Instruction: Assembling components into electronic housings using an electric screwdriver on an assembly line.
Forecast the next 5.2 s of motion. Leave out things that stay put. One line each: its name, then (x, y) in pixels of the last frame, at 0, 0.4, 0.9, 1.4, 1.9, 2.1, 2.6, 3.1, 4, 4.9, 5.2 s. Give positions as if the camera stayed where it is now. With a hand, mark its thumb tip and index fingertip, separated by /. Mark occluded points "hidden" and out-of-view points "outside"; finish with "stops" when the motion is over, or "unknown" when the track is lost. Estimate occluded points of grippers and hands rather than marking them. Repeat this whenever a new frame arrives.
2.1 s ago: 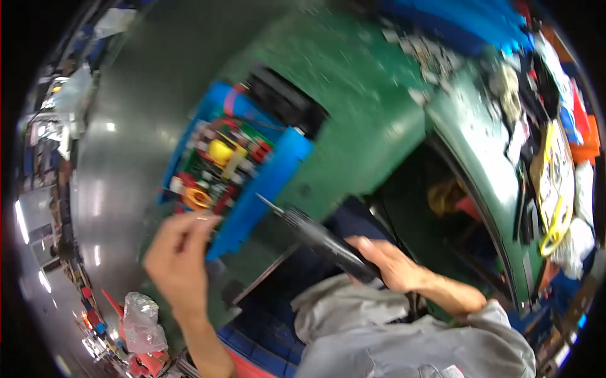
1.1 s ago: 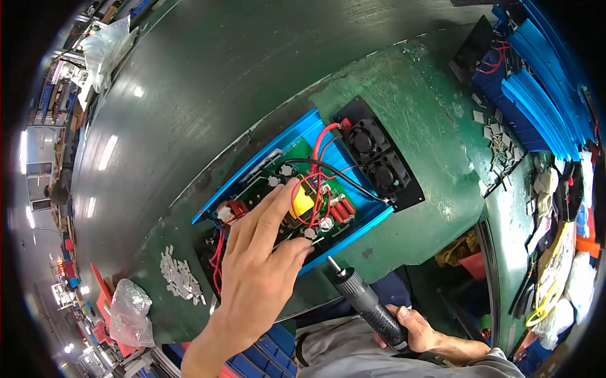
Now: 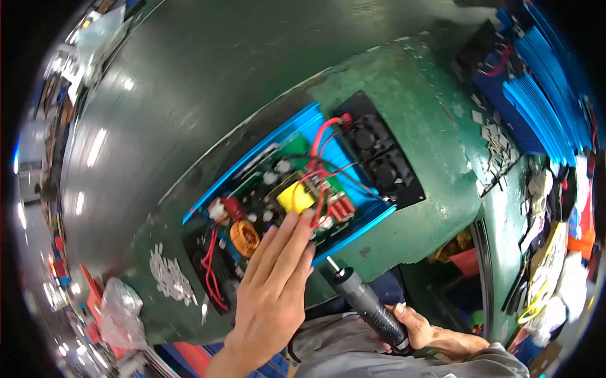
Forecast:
blue inverter housing with circuit board: (292, 194) (282, 206) (220, 51) (72, 166) stops
black electric screwdriver: (371, 309) (405, 285) (434, 216) (456, 125) stops
blue inverter housing with circuit board: hidden hidden hidden hidden (535, 52) (551, 56) (488, 100) (336, 210) (328, 230) (334, 226) (324, 238)
metal tweezers: (205, 310) (205, 310) (205, 301) (206, 293) (206, 285) (210, 289) hidden hidden hidden hidden hidden
left hand: (304, 268)/(305, 244) (318, 259)/(308, 246) (227, 69)/(224, 63) (216, 294)/(206, 286) (207, 294)/(200, 287) (208, 293)/(205, 290) (193, 296)/(189, 288) (220, 309)/(222, 308) (259, 228)/(264, 204) (296, 320)/(345, 301) (278, 328)/(307, 315)
right hand: (395, 302)/(358, 321) (429, 288)/(392, 294) (437, 262)/(450, 231) unknown

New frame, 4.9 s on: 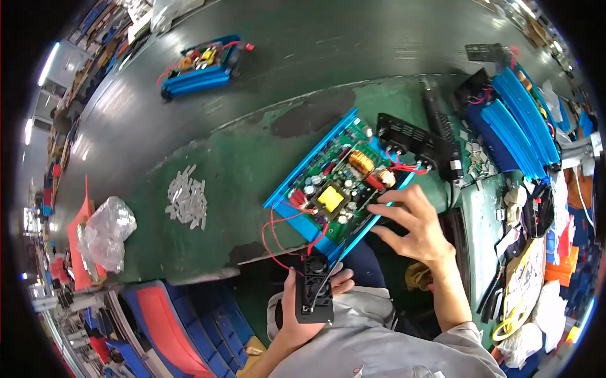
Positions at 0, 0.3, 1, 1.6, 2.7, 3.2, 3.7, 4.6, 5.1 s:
blue inverter housing with circuit board: (339, 187) (329, 196) (307, 181) (302, 178) (310, 181) (319, 170) (320, 177) (317, 179) (323, 159)
metal tweezers: hidden hidden hidden hidden (248, 216) (267, 241) (287, 267) hidden hidden
left hand: (287, 269)/(333, 264) (266, 278)/(295, 273) (185, 230)/(209, 223) (259, 239)/(229, 230) (262, 202)/(244, 228) (265, 231)/(242, 223) (292, 249)/(288, 239) (270, 247)/(267, 236) (262, 240)/(259, 230)
right hand: (376, 230)/(372, 210) (359, 237)/(356, 222) (319, 228)/(318, 218) (266, 185)/(231, 138) (286, 163)/(285, 157) (406, 184)/(409, 165) (418, 198)/(444, 181) (429, 200)/(430, 184) (388, 200)/(395, 178)

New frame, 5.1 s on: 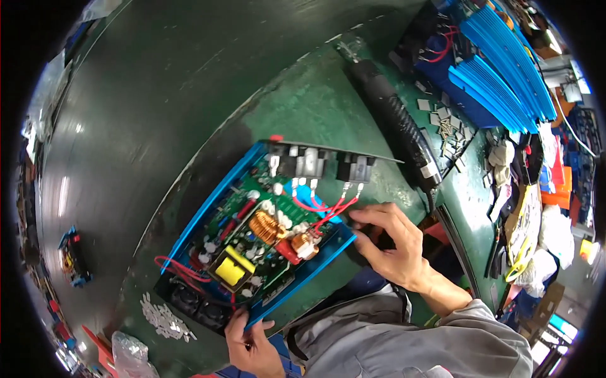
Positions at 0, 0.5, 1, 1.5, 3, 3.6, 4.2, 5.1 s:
metal tweezers: hidden hidden hidden hidden hidden hidden (240, 370) (237, 325)
left hand: (248, 319)/(239, 313) (248, 320)/(235, 318) (253, 317)/(242, 312) (264, 307)/(252, 304) (176, 330)/(169, 328) (160, 344)/(156, 337) outside/(246, 325) (249, 321)/(239, 313)
right hand: (356, 234)/(357, 212) (350, 244)/(355, 221) (345, 214)/(329, 228) (344, 212)/(341, 207) (385, 218)/(390, 193) (346, 285)/(350, 273) (318, 292)/(318, 288) (374, 237)/(380, 228)

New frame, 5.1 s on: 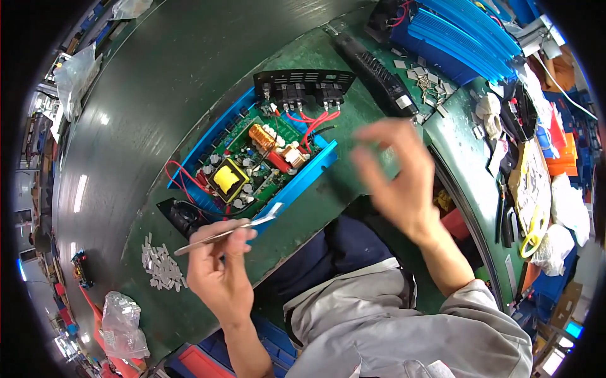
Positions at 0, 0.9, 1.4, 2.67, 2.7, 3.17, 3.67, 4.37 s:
black electric screwdriver: (377, 75) (337, 248) (336, 252) (327, 258) (325, 260) (345, 258) (321, 256) (315, 232)
metal tweezers: (223, 235) (222, 217) (221, 217) (233, 226) (235, 226) (245, 227) hidden hidden
left hand: (235, 229)/(228, 224) (235, 206)/(230, 203) (236, 208)/(230, 200) (240, 221)/(236, 217) (239, 223)/(235, 219) (255, 216)/(249, 210) (244, 230)/(238, 224) (254, 220)/(248, 214)
right hand: (360, 153)/(360, 134) (363, 289)/(357, 263) (366, 287)/(355, 247) (354, 263)/(339, 287) (353, 263)/(338, 287) (372, 257)/(352, 283) (361, 288)/(347, 288) (346, 287)/(346, 266)

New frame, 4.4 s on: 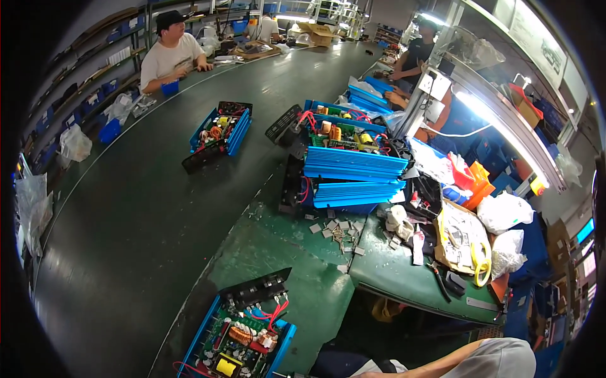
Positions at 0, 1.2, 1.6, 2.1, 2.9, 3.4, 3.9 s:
black electric screwdriver: (301, 375) outside outside outside outside (359, 315) (330, 268)
left hand: outside outside outside outside outside/(269, 373) outside outside
right hand: outside outside outside outside (360, 373)/outside (364, 337)/(359, 333) outside

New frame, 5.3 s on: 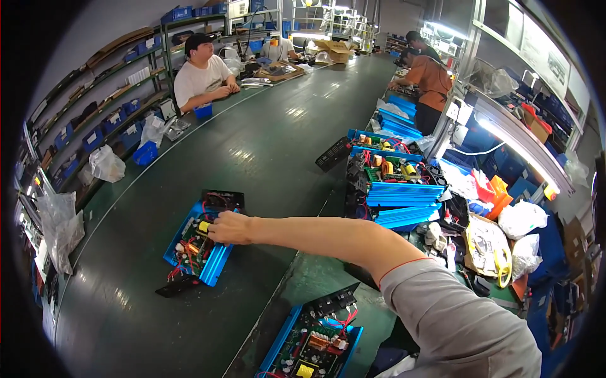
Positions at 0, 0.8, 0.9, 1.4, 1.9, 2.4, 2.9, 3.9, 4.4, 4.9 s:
black electric screwdriver: (380, 280) (380, 280) (380, 280) (380, 280) (380, 280) (380, 280) (380, 280) (380, 280) (372, 278) outside
blue inverter housing with circuit board: (201, 246) (384, 126) (394, 134) (397, 167) (405, 165) (405, 165) (405, 165) (405, 165) (405, 165) hidden
right hand: (223, 243)/(215, 235) (374, 129)/(370, 115) (387, 140)/(383, 125) (386, 165)/(393, 151) (368, 301)/(367, 292) (365, 341)/(360, 334) outside outside (386, 299)/(387, 278) outside

